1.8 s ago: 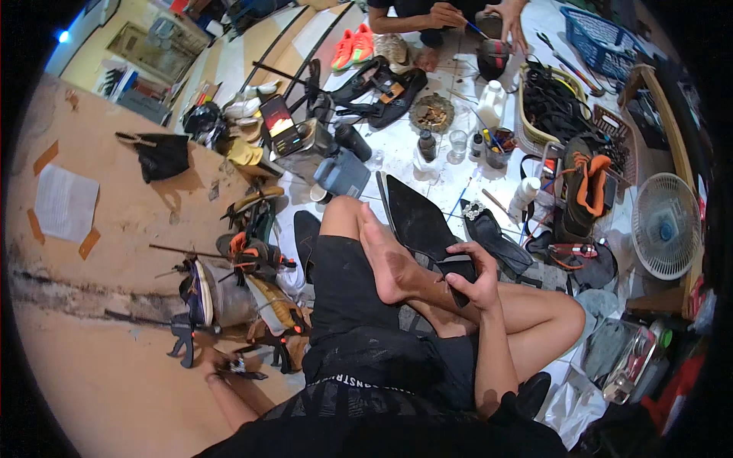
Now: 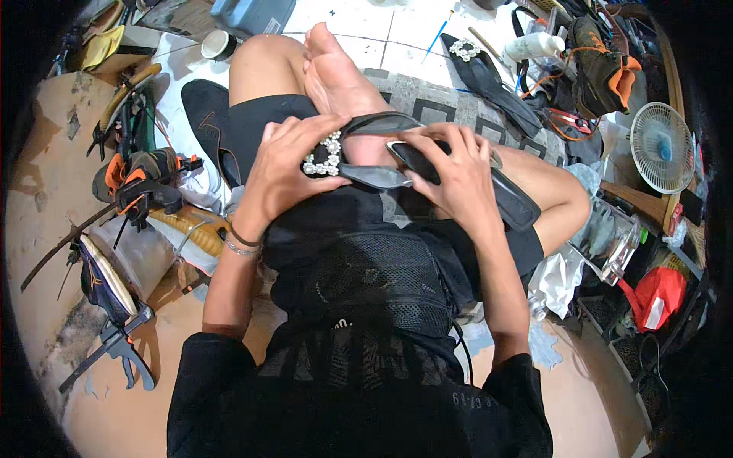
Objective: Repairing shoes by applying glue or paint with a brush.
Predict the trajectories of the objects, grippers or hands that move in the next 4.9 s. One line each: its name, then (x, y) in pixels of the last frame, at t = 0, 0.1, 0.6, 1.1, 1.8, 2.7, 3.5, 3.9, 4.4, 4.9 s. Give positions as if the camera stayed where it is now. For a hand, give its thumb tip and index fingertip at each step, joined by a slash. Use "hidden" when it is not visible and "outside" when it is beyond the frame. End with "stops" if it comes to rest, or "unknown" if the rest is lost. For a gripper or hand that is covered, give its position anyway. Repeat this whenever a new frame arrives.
black pointed shoe sole: (475, 180) (475, 181) (466, 177) (467, 177) (468, 179) (469, 176) (465, 174) (463, 168) stops
black slingback shoe upper with jeweled buckle: (341, 155) (335, 153) (332, 150) (353, 152) (376, 144) (371, 138) (375, 132) (373, 127) (379, 127) (405, 138)
left hand: (337, 179)/(346, 118) (330, 181)/(338, 118) (331, 179)/(334, 117) (335, 171)/(364, 113) (353, 155)/(389, 101) (340, 150)/(379, 95) (347, 146)/(391, 93) (343, 142)/(388, 91) (362, 144)/(401, 92) (390, 154)/(427, 110)
right hand: (418, 175)/(413, 138) (413, 171)/(407, 139) (426, 176)/(433, 149) (436, 175)/(450, 149) (436, 171)/(445, 149) (437, 172)/(445, 147) (430, 169)/(437, 149) (438, 163)/(441, 141) (439, 161)/(450, 132) (446, 157)/(471, 113)

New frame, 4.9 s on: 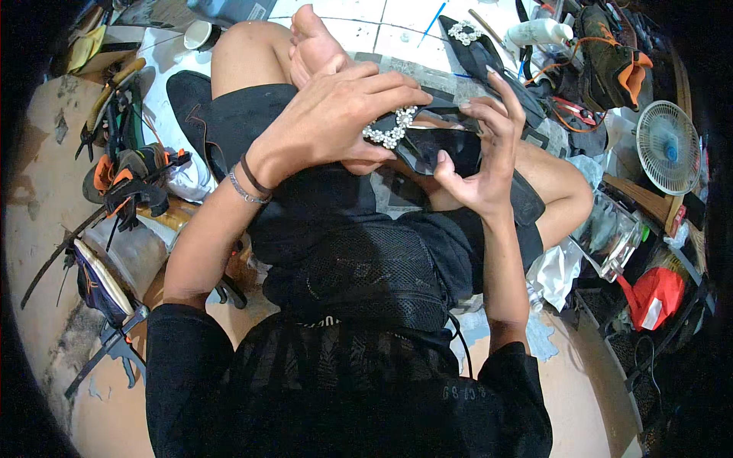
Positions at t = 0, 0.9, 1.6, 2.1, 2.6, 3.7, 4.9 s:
black pointed shoe sole: (460, 156) (462, 174) (447, 189) (439, 180) (436, 180) (453, 188) (440, 156)
black slingback shoe upper with jeweled buckle: (399, 128) (420, 136) (397, 167) (391, 159) (390, 160) (433, 170) (443, 102)
left hand: (383, 144)/(423, 98) (391, 152)/(458, 127) (377, 185)/(415, 147) (385, 178)/(416, 133) (374, 177)/(407, 133) (414, 185)/(450, 154) (401, 144)/(411, 127)
right hand: (442, 149)/(471, 103) (472, 182)/(487, 162) (463, 190)/(498, 162) (463, 181)/(487, 165) (463, 180)/(485, 169) (459, 178)/(477, 160) (468, 137)/(470, 138)

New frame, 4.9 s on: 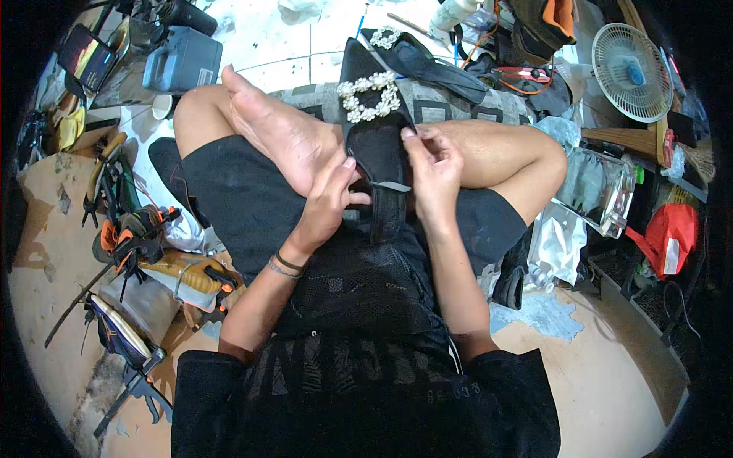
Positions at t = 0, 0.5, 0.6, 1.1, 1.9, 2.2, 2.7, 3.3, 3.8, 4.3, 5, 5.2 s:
black pointed shoe sole: (385, 160) (384, 161) (385, 164) (386, 170) (344, 163) (336, 201) (339, 241) (358, 252) (355, 241) (367, 245) (362, 249) (360, 252)
black slingback shoe upper with jeweled buckle: (373, 109) (381, 113) (382, 115) (385, 123) (349, 94) (356, 110) (371, 133) (415, 208) (409, 231) (406, 230) (402, 245) (400, 249)
left hand: (344, 160)/(354, 142) (356, 163)/(371, 148) (355, 165)/(371, 149) (393, 204)/(376, 146) (344, 186)/(343, 139) (327, 194)/(365, 186) (332, 200)/(352, 250) (356, 221)/(385, 218) (326, 227)/(351, 198) (349, 257)/(350, 245) (354, 278)/(365, 268) (355, 278)/(366, 269)
right hand: (406, 134)/(410, 134) (413, 150)/(412, 154) (412, 154)/(411, 159) (415, 158)/(414, 166) (399, 177)/(391, 159) (395, 200)/(394, 163) (380, 231)/(372, 166) (410, 243)/(397, 215) (401, 243)/(395, 224) (399, 241)/(388, 228) (389, 250)/(387, 238) (392, 256)/(393, 244)

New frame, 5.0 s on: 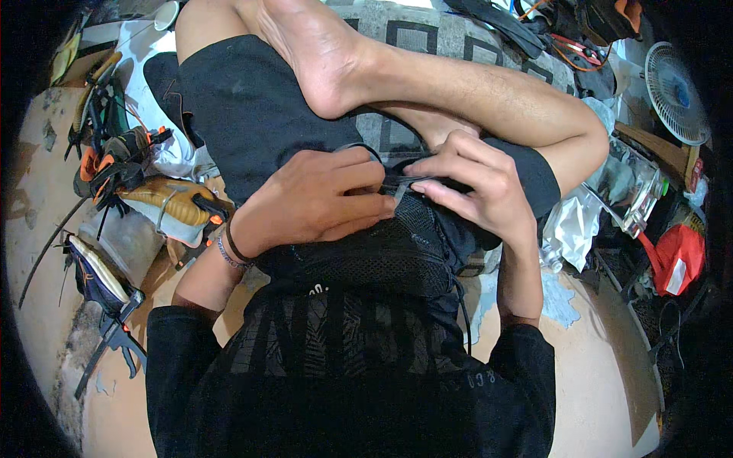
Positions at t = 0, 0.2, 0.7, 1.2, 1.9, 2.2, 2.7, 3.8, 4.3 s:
black pointed shoe sole: (392, 183) (390, 186) (394, 186) (390, 188) (387, 195) (411, 193) (432, 233) (410, 221) (399, 237)
black slingback shoe upper with jeweled buckle: (441, 185) (439, 190) (432, 183) (434, 190) (427, 168) (442, 193) (470, 247) (465, 231) (459, 225)
left hand: (376, 217)/(394, 206) (378, 218)/(395, 207) (378, 228)/(398, 216) (371, 240)/(406, 240) (377, 277)/(405, 271) (378, 251)/(394, 224) (378, 267)/(406, 235) (425, 224)/(427, 203) (429, 216)/(432, 204)
right hand: (423, 190)/(424, 174) (427, 197)/(431, 183) (422, 204)/(431, 192) (415, 206)/(431, 187) (414, 177)/(410, 159) (440, 183)/(440, 170) (476, 234)/(478, 197) (478, 213)/(492, 198) (462, 235)/(467, 212)

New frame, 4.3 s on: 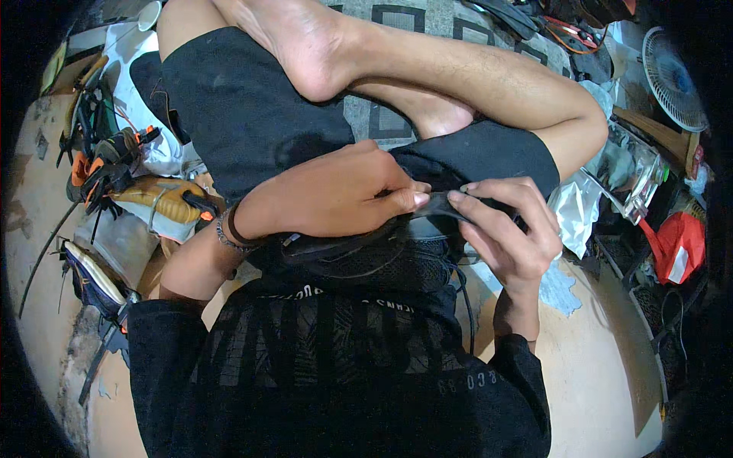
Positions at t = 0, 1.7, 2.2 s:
black slingback shoe upper with jeweled buckle: (452, 212) (452, 195) (453, 198)
right hand: (455, 223)/(459, 197) (434, 209)/(439, 188) (440, 209)/(451, 193)

